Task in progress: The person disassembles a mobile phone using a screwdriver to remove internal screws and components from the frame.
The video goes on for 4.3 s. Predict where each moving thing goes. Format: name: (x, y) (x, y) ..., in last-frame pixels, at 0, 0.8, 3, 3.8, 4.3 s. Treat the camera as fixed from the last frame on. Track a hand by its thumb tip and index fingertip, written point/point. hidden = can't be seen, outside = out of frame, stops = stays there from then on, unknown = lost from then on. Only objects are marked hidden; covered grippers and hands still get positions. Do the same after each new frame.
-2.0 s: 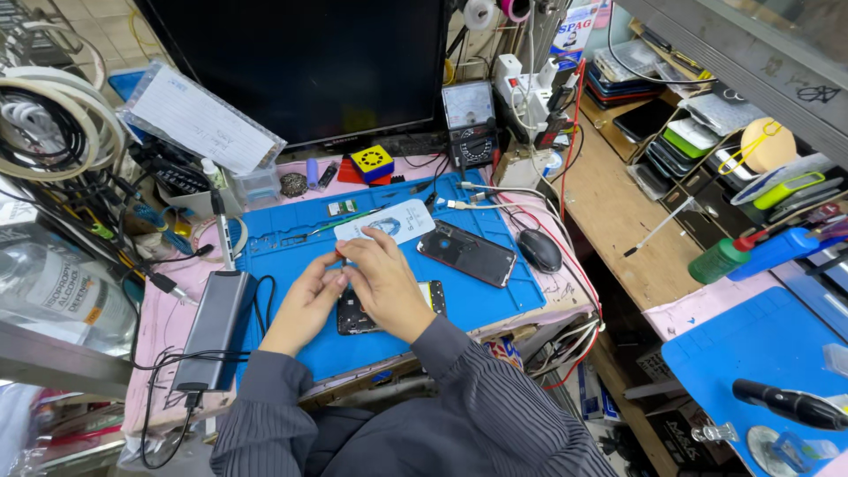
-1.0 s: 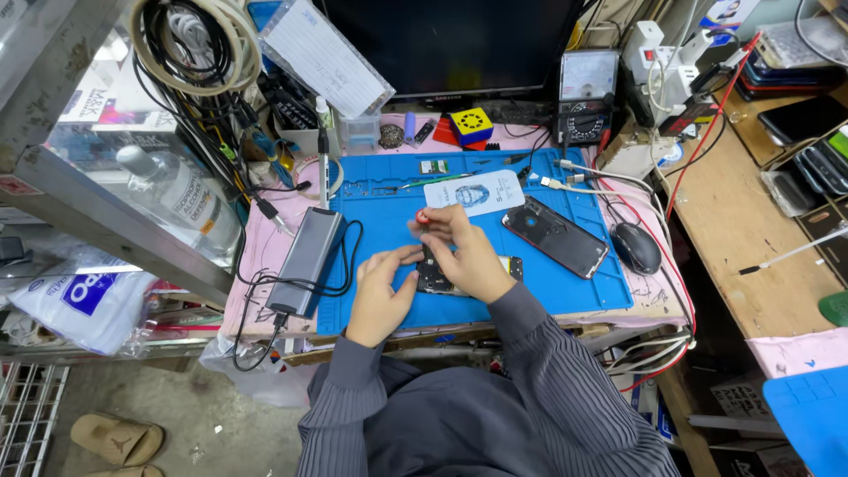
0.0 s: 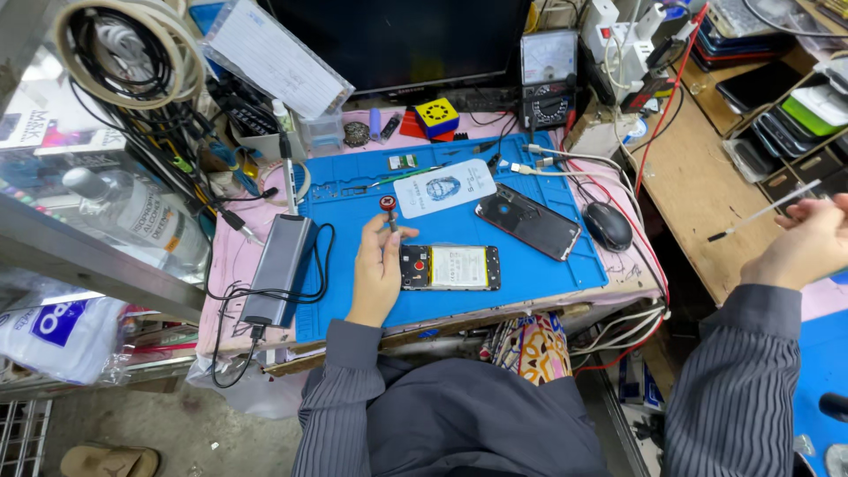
left hand: (396, 236)/(392, 215) (389, 237)/(388, 216) (405, 236)/(410, 221) (398, 239)/(402, 223) (407, 243)/(402, 230)
right hand: (820, 209)/(828, 198) (792, 214)/(827, 201) (803, 194)/(816, 191) outside (744, 172)/(753, 155)

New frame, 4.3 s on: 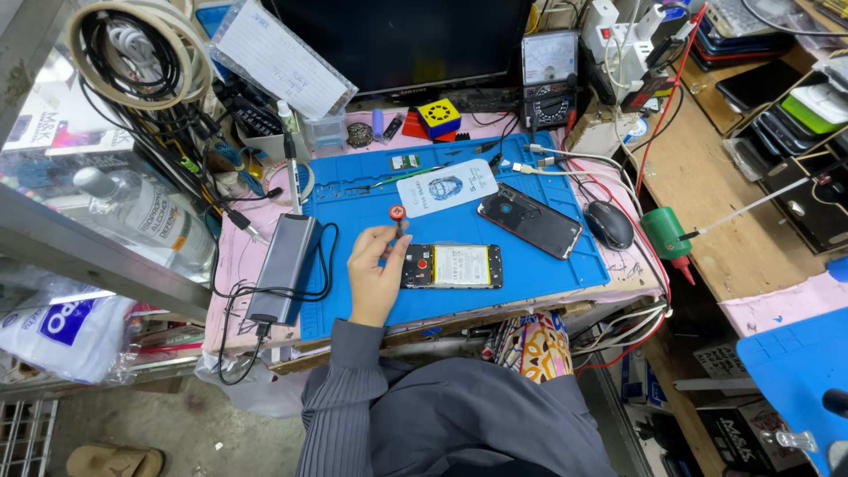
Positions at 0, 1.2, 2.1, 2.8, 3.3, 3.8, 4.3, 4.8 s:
red-capped precision screwdriver: (399, 223) (402, 216) (424, 228) (558, 202) (524, 206) (534, 206) (479, 228) (446, 224)
left hand: (406, 240)/(400, 228) (407, 240)/(403, 225) (416, 246)/(414, 237) (440, 290)/(413, 241) (438, 281)/(416, 240) (434, 280)/(401, 234) (429, 276)/(406, 246) (423, 274)/(417, 259)
right hand: (740, 156)/(749, 140) (675, 165)/(698, 115) (420, 234)/(418, 208) (568, 204)/(570, 198) (529, 205)/(530, 200) (541, 202)/(541, 199) (493, 220)/(489, 208) (454, 215)/(452, 206)

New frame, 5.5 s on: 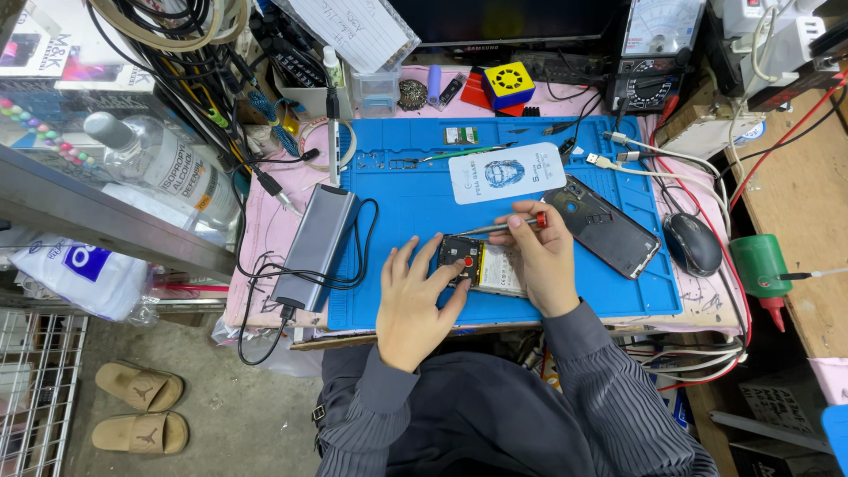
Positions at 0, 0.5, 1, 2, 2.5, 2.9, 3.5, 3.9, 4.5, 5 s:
red-capped precision screwdriver: (504, 227) (502, 227) (504, 229) (457, 208) (449, 214) (454, 209) (446, 191) (457, 203) (448, 194) (465, 212)
right hand: (516, 219)/(514, 207) (513, 221)/(511, 209) (514, 221)/(513, 207) (453, 212)/(454, 173) (445, 226)/(446, 192) (451, 218)/(455, 185) (435, 210)/(445, 172) (438, 213)/(452, 180) (443, 214)/(448, 179) (446, 212)/(461, 186)

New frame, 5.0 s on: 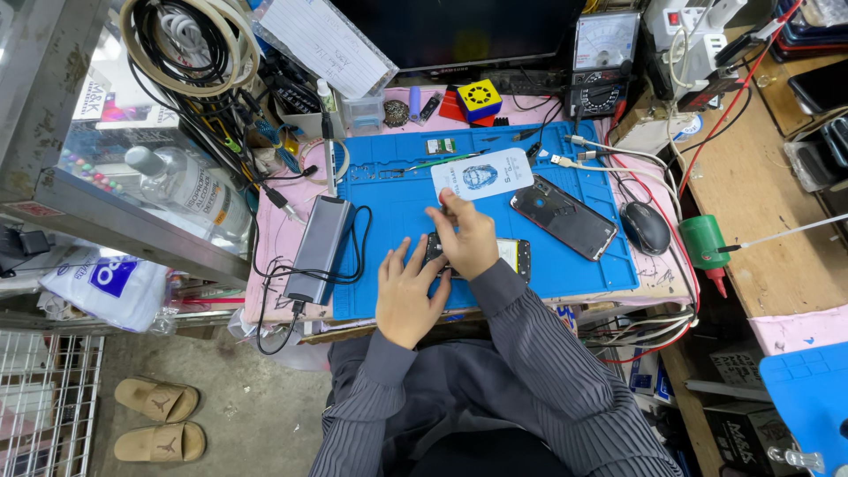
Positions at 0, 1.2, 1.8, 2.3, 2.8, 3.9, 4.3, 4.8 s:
red-capped precision screwdriver: (447, 212) (562, 203) (569, 200) (513, 226) (504, 229) (464, 233) stops
left hand: (446, 274)/(442, 257) (443, 276)/(443, 256) (437, 277)/(437, 262) (446, 283)/(452, 264) (447, 283)/(453, 263) (423, 278)/(425, 268) stops
right hand: (431, 213)/(442, 190) (565, 198)/(587, 182) (571, 196)/(597, 179) (514, 221)/(538, 195) (503, 224)/(523, 200) (466, 225)/(486, 197) (463, 225)/(482, 198) (459, 229)/(480, 199)

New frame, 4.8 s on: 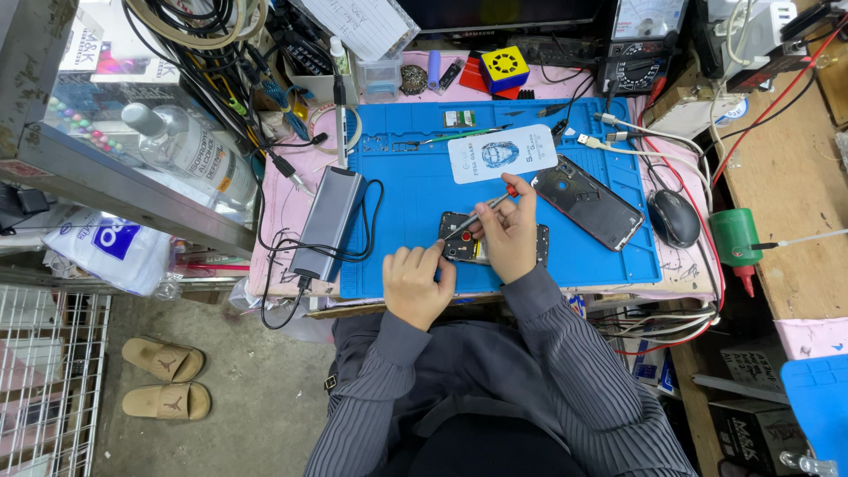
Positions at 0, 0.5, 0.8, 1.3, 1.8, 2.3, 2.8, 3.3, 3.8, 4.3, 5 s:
red-capped precision screwdriver: (481, 213) (462, 222) (444, 223) (457, 216) (459, 214) (451, 218) (432, 222) (447, 216) (456, 211) (457, 213) (447, 215)
left hand: (440, 257)/(442, 242) (438, 258)/(438, 246) (439, 257)/(438, 247) (424, 254)/(413, 231) (426, 255)/(426, 228) (427, 256)/(423, 232) stops
right hand: (480, 208)/(504, 177) (458, 227)/(457, 190) (455, 235)/(444, 196) (451, 221)/(461, 196) (445, 217)/(457, 192) (446, 228)/(455, 204) (441, 231)/(439, 212) (443, 224)/(451, 198) (447, 221)/(461, 185) (441, 219)/(453, 193) (449, 223)/(452, 199)

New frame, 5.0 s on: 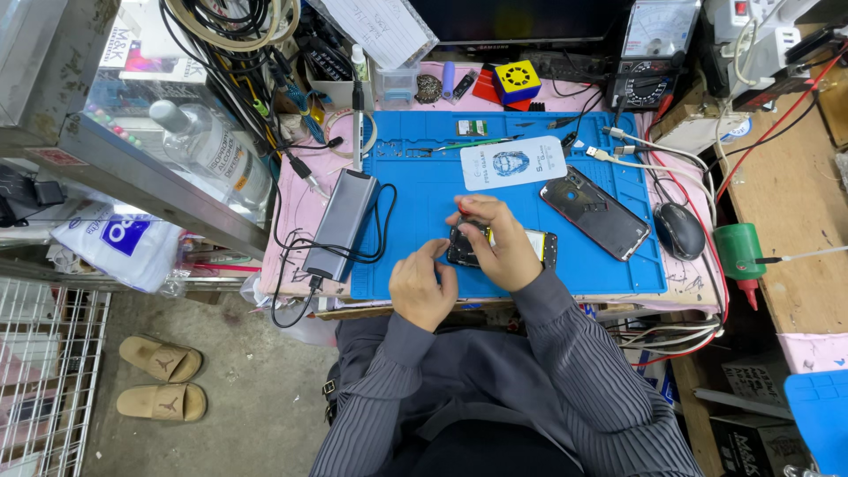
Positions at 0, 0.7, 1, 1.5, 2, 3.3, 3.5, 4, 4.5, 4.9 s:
red-capped precision screwdriver: (460, 220) (500, 212) (554, 198) (594, 193) (659, 229) (581, 266) (579, 266) (579, 267) (592, 257) (600, 223)
left hand: (438, 261)/(439, 240) (445, 263)/(452, 245) (447, 261)/(453, 254) (501, 269)/(498, 229) (508, 263)/(503, 233) (504, 255)/(504, 228) (504, 256)/(504, 229) (504, 254)/(501, 229) (504, 256)/(499, 230) (492, 252)/(476, 204)
right hand: (462, 228)/(466, 205) (500, 211)/(528, 190) (559, 191)/(593, 175) (599, 191)/(633, 185) (642, 227)/(644, 214) (589, 267)/(590, 236) (588, 267)/(589, 234) (587, 269)/(589, 234) (593, 260)/(593, 233) (589, 226)/(589, 219)

